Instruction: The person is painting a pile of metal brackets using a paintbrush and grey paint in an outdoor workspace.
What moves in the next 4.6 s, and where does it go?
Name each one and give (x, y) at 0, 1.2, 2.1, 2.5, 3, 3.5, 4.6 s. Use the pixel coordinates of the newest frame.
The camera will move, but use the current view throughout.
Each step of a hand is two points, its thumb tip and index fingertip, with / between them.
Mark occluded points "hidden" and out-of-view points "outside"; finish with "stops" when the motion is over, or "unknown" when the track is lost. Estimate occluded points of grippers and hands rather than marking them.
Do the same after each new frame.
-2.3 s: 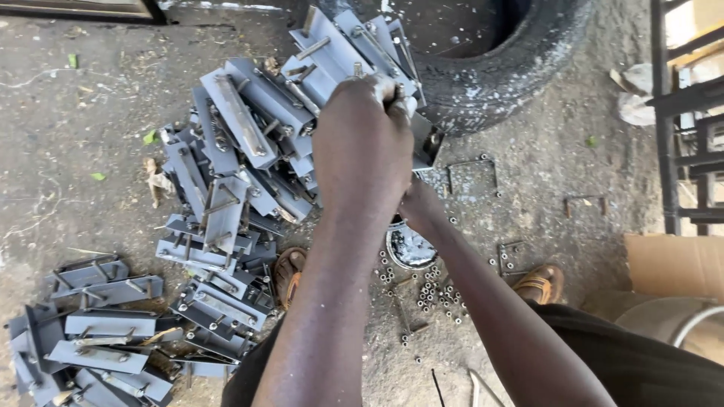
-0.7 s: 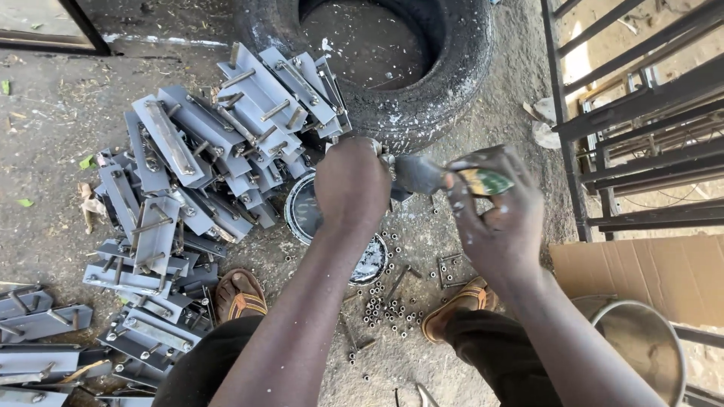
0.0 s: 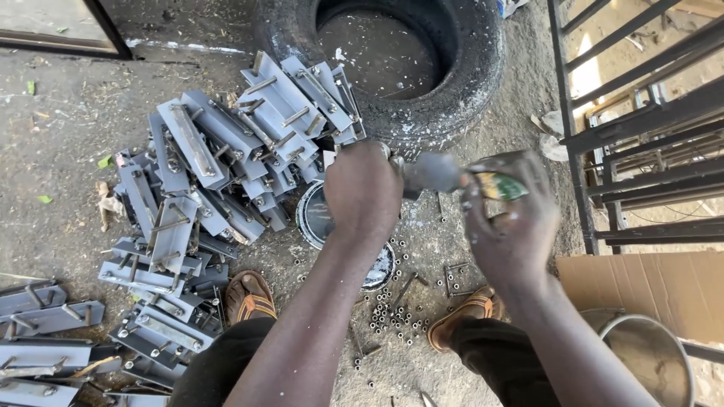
grey metal angle bracket: (405, 181) (375, 165) (381, 165) (389, 187) (397, 189) (384, 171) (386, 173)
paintbrush with green and yellow handle: (464, 180) (518, 168) (524, 175) (578, 164) (496, 178) (555, 155) (552, 173)
left hand: (394, 178)/(391, 178) (357, 161)/(363, 156) (358, 165)/(369, 162) (368, 173)/(368, 175) (377, 173)/(379, 177) (361, 158)/(360, 169) (360, 167)/(360, 161)
right hand: (473, 177)/(480, 173) (498, 168)/(492, 157) (501, 182)/(492, 160) (542, 158)/(536, 153) (474, 185)/(475, 171) (530, 154)/(519, 159) (521, 164)/(514, 156)

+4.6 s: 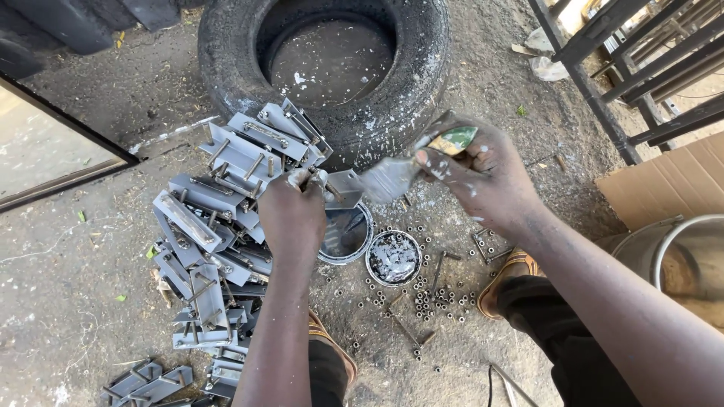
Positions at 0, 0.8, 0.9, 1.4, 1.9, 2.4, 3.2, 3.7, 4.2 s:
grey metal angle bracket: (339, 189) (333, 182) (333, 181) (339, 193) (401, 235) (400, 248) (376, 227) (369, 181) (353, 219)
paintbrush with green and yellow handle: (416, 162) (433, 142) (449, 133) (438, 163) (434, 199) (406, 250) (397, 239) stops
square steel U-bolt: (440, 267) (440, 267) (440, 267) (440, 267) (440, 267) (440, 267) (445, 263) (489, 98) (440, 147)
left hand: (311, 194)/(314, 187) (304, 182)/(313, 188) (300, 184)/(315, 199) (318, 189)/(328, 197) (387, 244)/(388, 244) (383, 244)/(385, 251) (365, 244)/(364, 239) (355, 174)/(362, 176) (308, 200)/(321, 192)
right hand: (416, 150)/(414, 141) (438, 136)/(435, 136) (452, 123)/(453, 131) (436, 148)/(438, 155) (439, 188)/(443, 192) (421, 248)/(419, 248) (445, 270)/(439, 268) (509, 95)/(482, 120) (454, 123)/(423, 161)

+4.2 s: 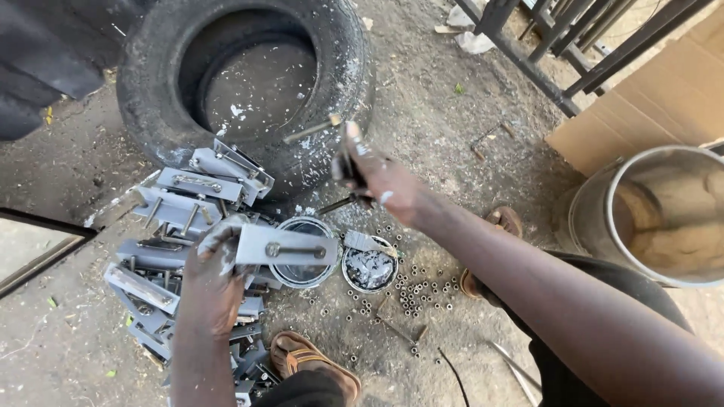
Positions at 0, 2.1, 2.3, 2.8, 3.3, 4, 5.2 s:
grey metal angle bracket: (287, 246) (293, 343) (296, 344) (292, 325) (295, 331) (288, 318) (259, 287)
square steel U-bolt: (339, 161) (307, 259) (308, 251) (318, 249) (311, 272) (287, 247) (259, 247)
left hand: (234, 241)/(248, 229) (242, 335)/(252, 301) (253, 331)/(254, 297) (267, 305)/(276, 301) (258, 320)/(257, 286) (219, 307)/(217, 284) (182, 278)/(207, 262)
right hand: (350, 132)/(336, 174) (306, 234)/(317, 271) (309, 226)/(322, 267) (341, 259)/(322, 250) (313, 243)/(312, 268) (305, 247)/(318, 263) (307, 294)/(281, 244)

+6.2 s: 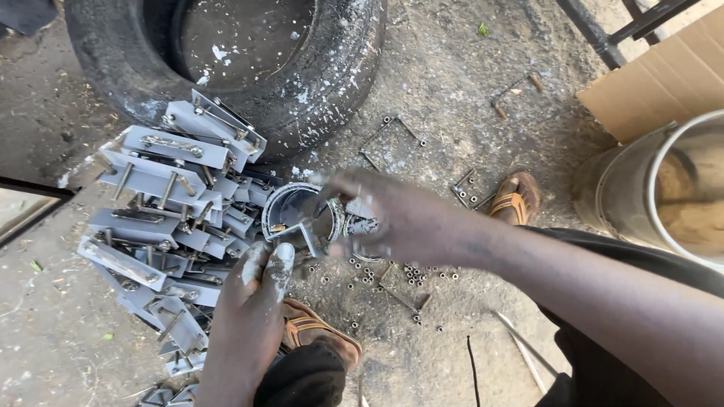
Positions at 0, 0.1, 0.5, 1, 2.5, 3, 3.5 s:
grey metal angle bracket: (299, 240) (295, 242) (296, 242) (312, 240) (43, 220) (220, 166) (214, 157)
square steel U-bolt: (283, 230) (281, 229) (271, 221) (281, 252) hidden hidden hidden
square steel U-bolt: (400, 298) (400, 298) (400, 298) (400, 298) hidden (386, 294) (333, 240)
left hand: (283, 246)/(310, 248) (278, 279)/(285, 262) (263, 240)/(283, 229) (258, 224)/(285, 240) (34, 225)/(64, 206) (211, 160)/(241, 165) (215, 154)/(238, 152)
right hand: (332, 243)/(313, 175) (346, 210)/(328, 153) (340, 269)/(303, 186) (343, 273)/(338, 225) (329, 334)/(325, 322) (376, 310)/(379, 313) (328, 228)/(336, 241)

